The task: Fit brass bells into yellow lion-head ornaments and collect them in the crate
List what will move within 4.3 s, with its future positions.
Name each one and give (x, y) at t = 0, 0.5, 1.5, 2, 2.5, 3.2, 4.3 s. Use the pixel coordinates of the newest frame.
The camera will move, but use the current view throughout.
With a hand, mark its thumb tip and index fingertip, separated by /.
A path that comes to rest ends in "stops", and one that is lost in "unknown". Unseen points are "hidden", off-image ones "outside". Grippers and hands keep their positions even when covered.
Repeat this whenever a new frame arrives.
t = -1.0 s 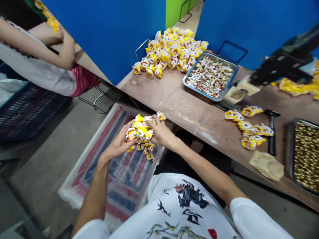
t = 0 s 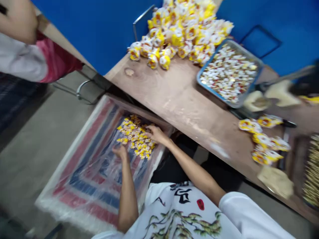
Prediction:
bunch of yellow lion-head ornaments: (268, 149) (260, 143) (287, 156) (146, 152) (145, 144) hidden hidden
small bunch of yellow lion-head ornaments: (258, 123) (266, 120) (235, 122) hidden hidden hidden hidden
handful of yellow lion-head ornaments: hidden hidden hidden hidden hidden (174, 64) (183, 104)
left hand: (124, 139)/(118, 135) (252, 140)/(288, 128) (281, 139)/(270, 117) unknown
right hand: (145, 138)/(144, 132) (268, 161)/(292, 138) outside/(316, 156) (137, 142)/(139, 138) (137, 129)/(139, 127) (187, 32)/(197, 28) (182, 96)/(177, 88)

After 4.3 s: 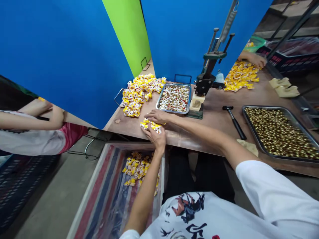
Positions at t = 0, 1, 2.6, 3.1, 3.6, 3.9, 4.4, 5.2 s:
handful of yellow lion-head ornaments: (152, 125) (167, 119) stops
yellow lion-head ornament: hidden (172, 132) (221, 136) (221, 138) (228, 124) (233, 124) stops
yellow lion-head ornament: hidden (197, 123) (197, 123) (197, 123) (197, 123) (201, 125) (216, 133) (211, 139)
left hand: (160, 128)/(149, 123) (170, 128)/(167, 129) (213, 136)/(211, 140) (212, 136)/(211, 142) (201, 128)/(195, 124) (206, 127)/(195, 125) (221, 129)/(215, 130) (213, 134)/(210, 140)
right hand: (146, 121)/(145, 118) (280, 132)/(275, 129) (217, 148)/(217, 140) (220, 146)/(214, 141) (233, 127)/(231, 125) (261, 128)/(261, 127) (248, 133)/(243, 129) (220, 148)/(214, 140)

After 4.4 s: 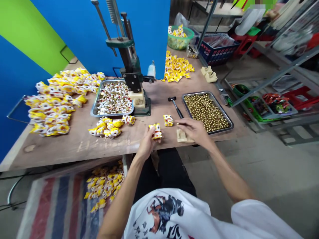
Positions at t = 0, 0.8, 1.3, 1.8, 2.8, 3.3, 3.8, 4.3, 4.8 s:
yellow lion-head ornament: (156, 131) (152, 140) (162, 128) (160, 115) stops
yellow lion-head ornament: (129, 120) (129, 120) (129, 120) (143, 125) (144, 137) (139, 138) (155, 140) (174, 123) (174, 123)
yellow lion-head ornament: hidden hidden hidden hidden hidden hidden hidden (118, 133) (144, 132)
left hand: (156, 128)/(156, 128) (150, 135)/(153, 140) (133, 120)/(122, 116) (146, 129)/(144, 123) (140, 133)/(141, 128) (138, 137)/(139, 131) (133, 136)/(126, 128) (125, 136)/(120, 134) (145, 127)/(145, 128)
right hand: (179, 125)/(176, 122) (160, 147)/(153, 141) (165, 131)/(163, 129) (194, 112)/(191, 112) (156, 136)/(154, 132) (148, 143)/(140, 138) (162, 144)/(156, 140) (189, 115)/(185, 114) (191, 114)/(194, 116)

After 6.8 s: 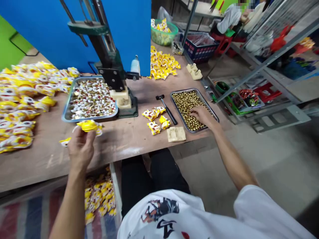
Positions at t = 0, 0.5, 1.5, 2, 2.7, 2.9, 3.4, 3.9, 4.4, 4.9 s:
yellow lion-head ornament: (90, 126) (126, 138) (139, 137) (137, 137) (144, 142) (144, 142) (152, 128) stops
yellow lion-head ornament: hidden (73, 141) (73, 141) (73, 141) (73, 141) (73, 141) (77, 140) (109, 144) (131, 146) (131, 148)
left hand: (94, 128)/(92, 126) (126, 134)/(131, 133) (138, 130)/(142, 132) (135, 132)/(138, 134) (141, 136)/(144, 142) (140, 134)/(146, 141) (92, 140)/(80, 138) (113, 144)/(108, 142) (134, 136)/(135, 140) (123, 132)/(129, 139)
right hand: (191, 113)/(189, 113) (190, 115)/(192, 116) (182, 122)/(183, 118) (149, 143)/(142, 138) (153, 147)/(146, 141) (151, 145)/(145, 141) (160, 129)/(157, 124) (191, 108)/(192, 111) (146, 144)/(140, 143) (141, 149)/(130, 148)

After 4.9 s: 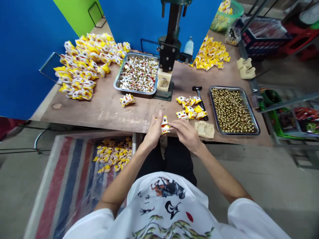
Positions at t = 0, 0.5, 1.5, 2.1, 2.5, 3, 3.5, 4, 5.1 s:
yellow lion-head ornament: (165, 125) (167, 124) (175, 107) stops
yellow lion-head ornament: (127, 100) (127, 100) (132, 100) (152, 116) (157, 117) (165, 121) (167, 124) (164, 124) (177, 112)
left hand: (163, 109)/(162, 118) (167, 109)/(163, 118) (141, 103)/(132, 97) (151, 111)/(151, 110) (163, 120)/(158, 110) (165, 118)/(164, 113) (168, 127)/(168, 117) (164, 124)/(166, 118) (92, 90)/(81, 88)
right hand: (174, 129)/(166, 124) (177, 130)/(171, 124) (199, 107)/(198, 104) (220, 112)/(222, 113) (224, 113)/(224, 111) (172, 128)/(171, 125) (175, 132)/(172, 126) (169, 131)/(164, 127) (221, 115)/(222, 116)

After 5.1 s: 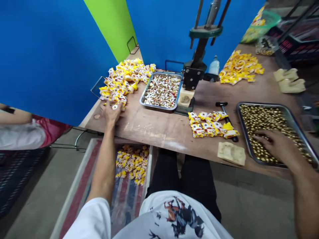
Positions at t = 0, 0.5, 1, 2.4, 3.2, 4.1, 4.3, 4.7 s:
yellow lion-head ornament: (116, 105) (140, 117) (173, 139) (190, 153) (210, 142) stops
yellow lion-head ornament: (121, 100) (145, 111) (151, 113) (151, 113) (156, 117) (197, 144) (192, 147) (190, 150)
left hand: (123, 106)/(115, 104) (149, 119)/(139, 113) (180, 139)/(176, 131) (190, 146)/(191, 152) (159, 115)/(152, 117) (189, 132)/(189, 138) (187, 135)/(187, 140) (188, 142)/(186, 144)
right hand: (254, 137)/(256, 138) (261, 137)/(260, 136) (224, 146)/(224, 140) (191, 167)/(192, 159) (264, 131)/(259, 132) (197, 150)/(196, 146) (195, 151)/(196, 150) (194, 155)/(190, 156)

